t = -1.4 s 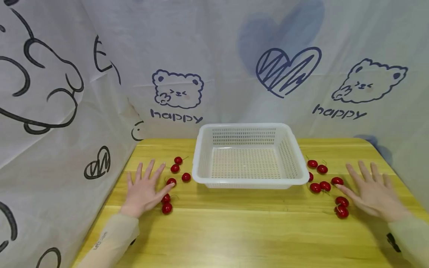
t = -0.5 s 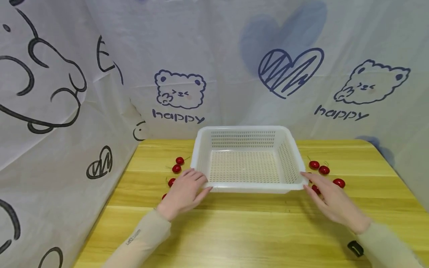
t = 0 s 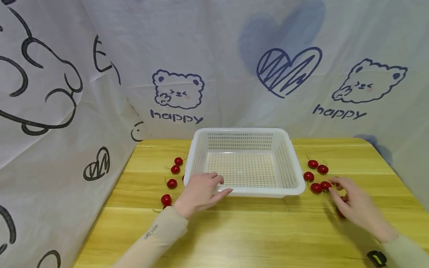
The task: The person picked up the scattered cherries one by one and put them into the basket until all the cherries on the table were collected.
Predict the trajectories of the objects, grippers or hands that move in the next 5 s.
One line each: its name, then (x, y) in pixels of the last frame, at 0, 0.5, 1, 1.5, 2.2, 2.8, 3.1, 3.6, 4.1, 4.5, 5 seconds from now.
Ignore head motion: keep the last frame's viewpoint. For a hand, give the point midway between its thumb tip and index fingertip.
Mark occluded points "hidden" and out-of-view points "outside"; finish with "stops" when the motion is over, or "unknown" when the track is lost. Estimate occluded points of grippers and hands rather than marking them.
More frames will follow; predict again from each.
red cherry: (341, 214) (341, 214) (341, 212) (342, 202) (344, 188) (312, 168) (290, 158) (271, 168) (263, 176) (267, 180) (267, 180)
red cherry: (343, 202) (343, 202) (340, 202) (336, 199) (325, 198) stops
right hand: (321, 183) (329, 194) (326, 196) (325, 196) (324, 183) (303, 158) (284, 153) (263, 166) (262, 168) (268, 169) (294, 168)

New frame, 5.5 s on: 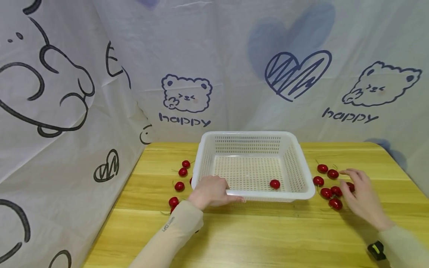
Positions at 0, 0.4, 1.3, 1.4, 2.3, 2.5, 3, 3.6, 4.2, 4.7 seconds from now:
red cherry: (349, 187) (349, 187) (349, 187) (349, 187) (350, 189) (351, 187) (344, 179) (314, 164) (288, 163) (284, 170)
right hand: (332, 174) (339, 181) (335, 189) (335, 189) (334, 187) (335, 186) (329, 176) (301, 162) (277, 162) (273, 169)

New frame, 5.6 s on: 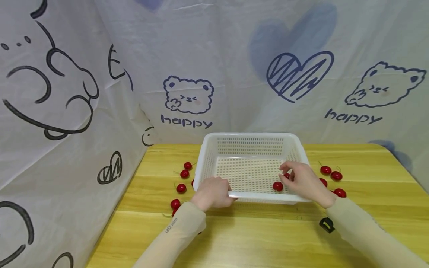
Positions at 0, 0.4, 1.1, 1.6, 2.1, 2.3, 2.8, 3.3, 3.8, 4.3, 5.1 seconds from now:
red cherry: (338, 206) (338, 206) (338, 206) (338, 206) (338, 206) (338, 206) (338, 206) (333, 202) (340, 203) (343, 203) (344, 188)
right hand: (275, 172) (277, 172) (276, 173) (283, 172) (320, 180) (321, 193) (313, 196) (313, 192) (319, 192) (325, 193) (323, 182)

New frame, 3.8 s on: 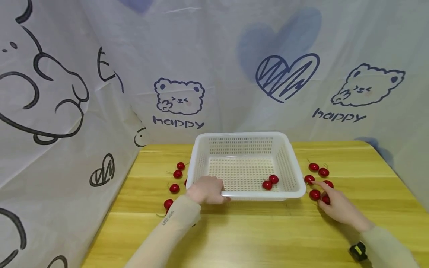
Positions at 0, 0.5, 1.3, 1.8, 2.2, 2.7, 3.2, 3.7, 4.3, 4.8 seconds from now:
red cherry: (326, 199) (329, 199) (329, 185) (304, 170) (288, 169) (283, 175) (276, 189) stops
right hand: (307, 189) (312, 190) (310, 180) (287, 169) (275, 169) (270, 173) (270, 175) (279, 170) (315, 170) (323, 180)

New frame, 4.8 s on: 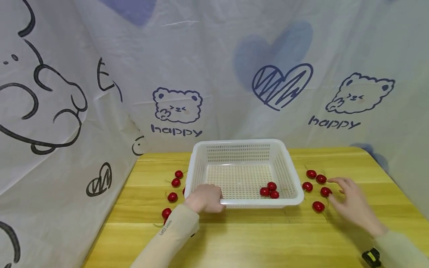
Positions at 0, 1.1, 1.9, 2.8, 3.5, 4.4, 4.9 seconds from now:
red cherry: (318, 206) (319, 207) (319, 206) (310, 181) (281, 175) (276, 175) (224, 165)
right hand: (320, 186) (307, 205) (306, 206) (292, 180) (268, 175) (264, 174) (261, 173)

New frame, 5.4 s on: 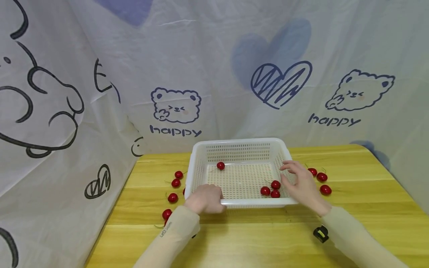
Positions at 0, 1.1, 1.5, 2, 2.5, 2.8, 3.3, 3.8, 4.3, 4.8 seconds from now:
red cherry: (325, 190) (325, 190) (326, 191) (329, 198) (329, 198) (327, 194) (319, 185) (307, 173) (283, 173) (278, 182)
right hand: (277, 171) (320, 180) (315, 189) (316, 198) (316, 198) (313, 194) (305, 184) (290, 172) (270, 173) (266, 180)

